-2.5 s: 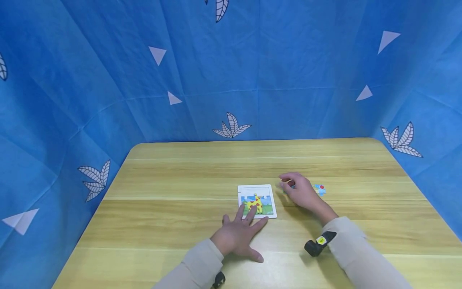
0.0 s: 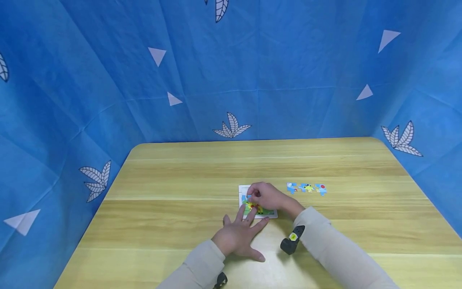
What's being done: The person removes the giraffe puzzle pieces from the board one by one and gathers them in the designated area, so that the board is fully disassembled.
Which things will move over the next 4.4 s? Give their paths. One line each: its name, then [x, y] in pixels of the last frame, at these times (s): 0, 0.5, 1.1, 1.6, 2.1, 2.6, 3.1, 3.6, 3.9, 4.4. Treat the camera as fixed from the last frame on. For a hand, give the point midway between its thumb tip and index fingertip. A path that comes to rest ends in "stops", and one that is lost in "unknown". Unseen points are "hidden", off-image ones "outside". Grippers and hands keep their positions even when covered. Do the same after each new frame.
blue and green puzzle piece with yellow tab: [246, 199] [246, 199] [248, 196] [259, 193] [276, 195] [291, 201] stops
right hand: [250, 198] [250, 198] [252, 193] [262, 190] [280, 192] [294, 198] stops

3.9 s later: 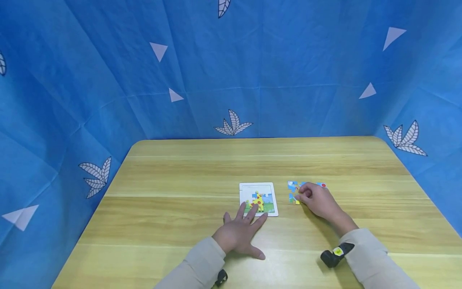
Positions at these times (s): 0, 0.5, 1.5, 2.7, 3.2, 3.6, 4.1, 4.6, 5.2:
right hand: [298, 194] [297, 193] [287, 188] [261, 192] stops

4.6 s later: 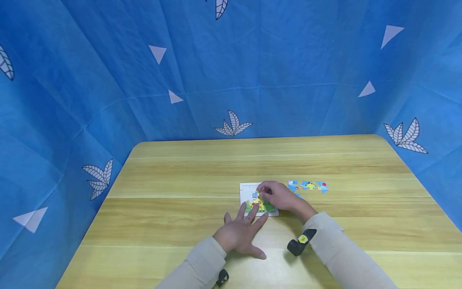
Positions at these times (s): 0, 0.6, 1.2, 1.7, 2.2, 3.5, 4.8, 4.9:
yellow giraffe body puzzle piece: [258, 198] [258, 199] [258, 197] [260, 195] [270, 191] [303, 198] [308, 199] [308, 199]
right hand: [259, 192] [260, 192] [260, 192] [263, 189] [274, 182] [305, 190] [312, 193] [312, 193]

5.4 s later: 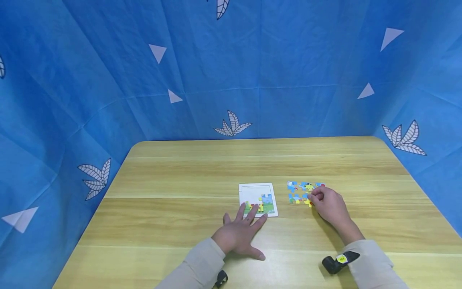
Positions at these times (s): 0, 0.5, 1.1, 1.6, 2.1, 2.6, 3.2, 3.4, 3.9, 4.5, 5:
right hand: [311, 195] [311, 193] [305, 188] [286, 188] [266, 196] stops

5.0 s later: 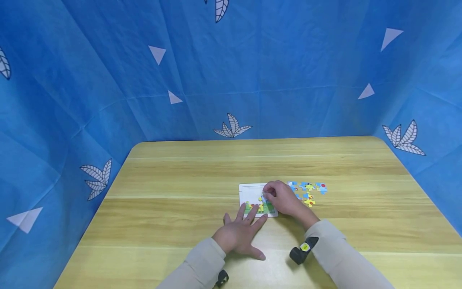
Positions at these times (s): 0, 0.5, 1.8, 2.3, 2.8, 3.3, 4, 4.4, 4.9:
pale blue and green puzzle piece: [265, 198] [266, 196] [315, 196] [323, 201] [322, 200] [321, 201] [326, 201] stops
right hand: [265, 193] [266, 193] [314, 191] [324, 195] [323, 196] [322, 196] [323, 191] [311, 188] [288, 188]

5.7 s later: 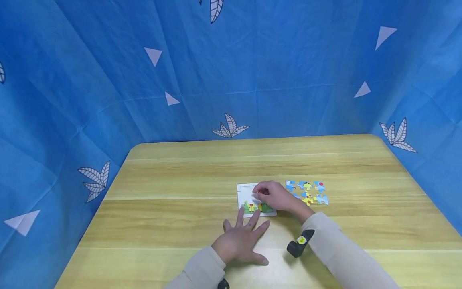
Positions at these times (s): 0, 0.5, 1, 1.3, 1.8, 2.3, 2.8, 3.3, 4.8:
green grass corner puzzle piece: [247, 208] [247, 208] [247, 207] [247, 207] [246, 208] [246, 208] [247, 204] [267, 196] [294, 212]
right hand: [255, 194] [250, 200] [250, 201] [250, 202] [248, 202] [249, 201] [251, 199] [269, 190] [296, 206]

